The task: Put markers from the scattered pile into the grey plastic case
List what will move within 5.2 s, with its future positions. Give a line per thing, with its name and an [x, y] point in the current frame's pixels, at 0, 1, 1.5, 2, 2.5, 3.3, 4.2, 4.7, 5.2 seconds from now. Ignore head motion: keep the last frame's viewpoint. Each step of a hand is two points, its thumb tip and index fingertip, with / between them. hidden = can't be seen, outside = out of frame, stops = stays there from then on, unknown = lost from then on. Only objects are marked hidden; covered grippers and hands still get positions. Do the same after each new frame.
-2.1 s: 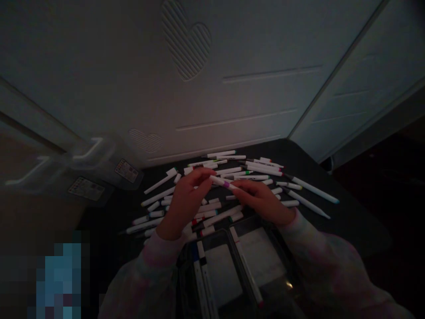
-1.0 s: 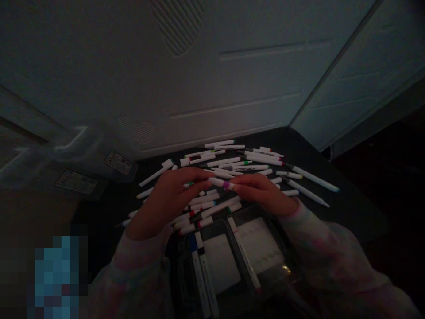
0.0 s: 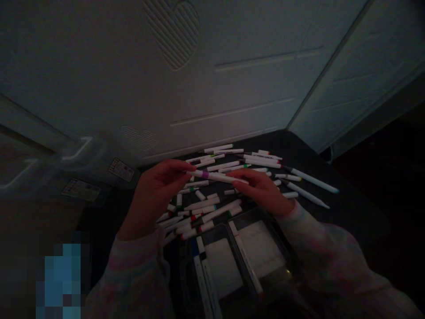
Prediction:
white marker with purple band: [218, 177] [236, 229] [237, 253] [236, 275] [249, 258] [267, 258] [233, 269] [261, 238] [257, 235]
left hand: [193, 175]/[193, 169] [213, 203]/[218, 192] [226, 224]/[227, 215] [189, 252]/[187, 239] [201, 253]/[201, 242] [201, 242]/[205, 239] [214, 255]/[218, 241] [219, 246]/[222, 237] [218, 240]/[220, 236]
right hand: [233, 184]/[226, 176] [264, 276]/[253, 241] [247, 284]/[243, 263] outside/[241, 291] [261, 301]/[252, 278] [275, 286]/[267, 274] [245, 289]/[239, 277] [273, 266]/[269, 253] [272, 259]/[267, 251]

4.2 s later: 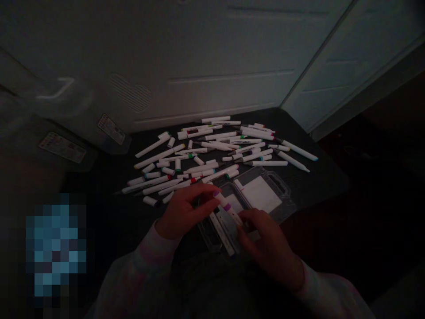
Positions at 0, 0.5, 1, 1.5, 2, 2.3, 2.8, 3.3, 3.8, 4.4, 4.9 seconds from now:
white marker with purple band: [232, 214] [254, 195] [250, 194] [253, 193] [226, 217] stops
left hand: [217, 200]/[219, 192] [219, 198]/[221, 192] [217, 194]/[219, 192] [206, 184]/[207, 183] [220, 199]/[220, 198] [221, 201]/[220, 201] [221, 200]/[220, 201] [219, 198]/[219, 198] [218, 197]/[218, 197] [217, 198]/[215, 196] [215, 198]/[215, 197]
right hand: [240, 230]/[236, 222] [263, 213]/[259, 205] [262, 209]/[258, 205] [258, 209]/[258, 209] [235, 226]/[238, 229] [232, 226]/[236, 229] [233, 223]/[231, 221] [240, 231]/[229, 222] [248, 245]/[234, 228] stops

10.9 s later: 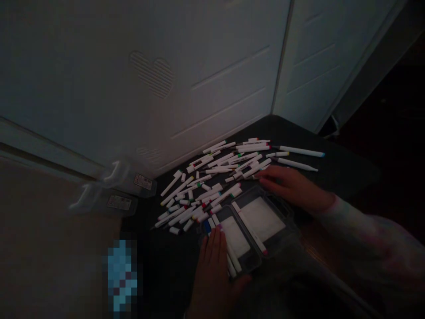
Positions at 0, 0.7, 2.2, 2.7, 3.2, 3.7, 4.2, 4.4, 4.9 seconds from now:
white marker with red band: [188, 215] [188, 215] [188, 215] [188, 215] [191, 212] [207, 215] [214, 207] [220, 199] [239, 191]
left hand: [244, 274]/[225, 233] [244, 279]/[226, 234] [188, 224]/[189, 219] [190, 218]/[191, 216] [185, 219]/[186, 216] [208, 226]/[211, 221] [218, 215]/[218, 207] [228, 210]/[224, 200] [242, 195]/[241, 193]
right hand: [262, 182]/[253, 179] [247, 146]/[242, 143] [246, 156]/[243, 154] [247, 155]/[242, 155] [247, 155]/[242, 154] [247, 155]/[242, 154] [244, 161]/[238, 158] [243, 165]/[235, 159] [236, 186]/[228, 185]

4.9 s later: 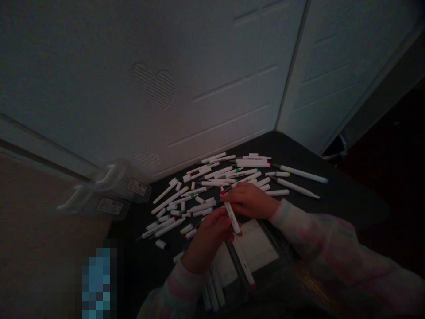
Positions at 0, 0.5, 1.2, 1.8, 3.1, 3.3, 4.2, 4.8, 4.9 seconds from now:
white marker with red band: [230, 213] [253, 178] [263, 169] [269, 165] [268, 162] [267, 163] [253, 166] [297, 149] [296, 149]
left hand: [233, 217]/[234, 213] [177, 256]/[178, 248] [175, 257]/[174, 251] [174, 241]/[172, 235] [167, 241]/[168, 238] stops
right hand: [229, 205]/[221, 203] [240, 172]/[246, 184] [250, 165]/[261, 172] [259, 161]/[265, 167] [257, 163]/[264, 161] [256, 163]/[262, 161] [245, 170]/[245, 166] [288, 148]/[293, 145] [287, 147]/[292, 145]

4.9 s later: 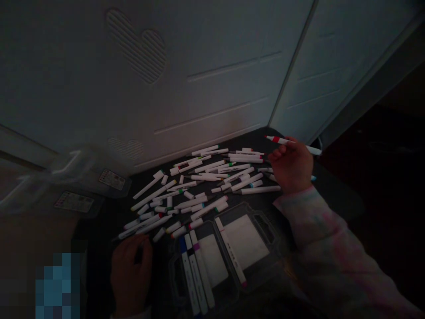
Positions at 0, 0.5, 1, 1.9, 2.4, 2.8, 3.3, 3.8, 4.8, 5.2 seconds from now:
white marker with red band: [294, 145] [284, 147] [278, 150] [274, 152] stops
white marker cap: [159, 235] [159, 235] [158, 236] [139, 245] [152, 237] hidden hidden hidden hidden hidden
white marker cap with yellow end: [173, 228] [173, 228] [173, 228] [173, 228] [173, 228] [173, 228] [163, 228] [150, 239] [160, 248] [155, 244]
left hand: [148, 241]/[148, 238] [152, 239]/[151, 236] [162, 238]/[160, 230] [143, 245]/[134, 238] [153, 241]/[155, 232] [166, 239]/[166, 228] [160, 236]/[158, 229] [142, 246]/[138, 239] [158, 251]/[164, 243] [156, 247]/[157, 240]
right hand: [285, 143]/[291, 141] [277, 147]/[280, 143] [272, 151]/[274, 147] [268, 154]/[269, 149] [268, 156]/[269, 151] [267, 155]/[269, 150] [268, 154]/[269, 150] [267, 155]/[268, 149] stops

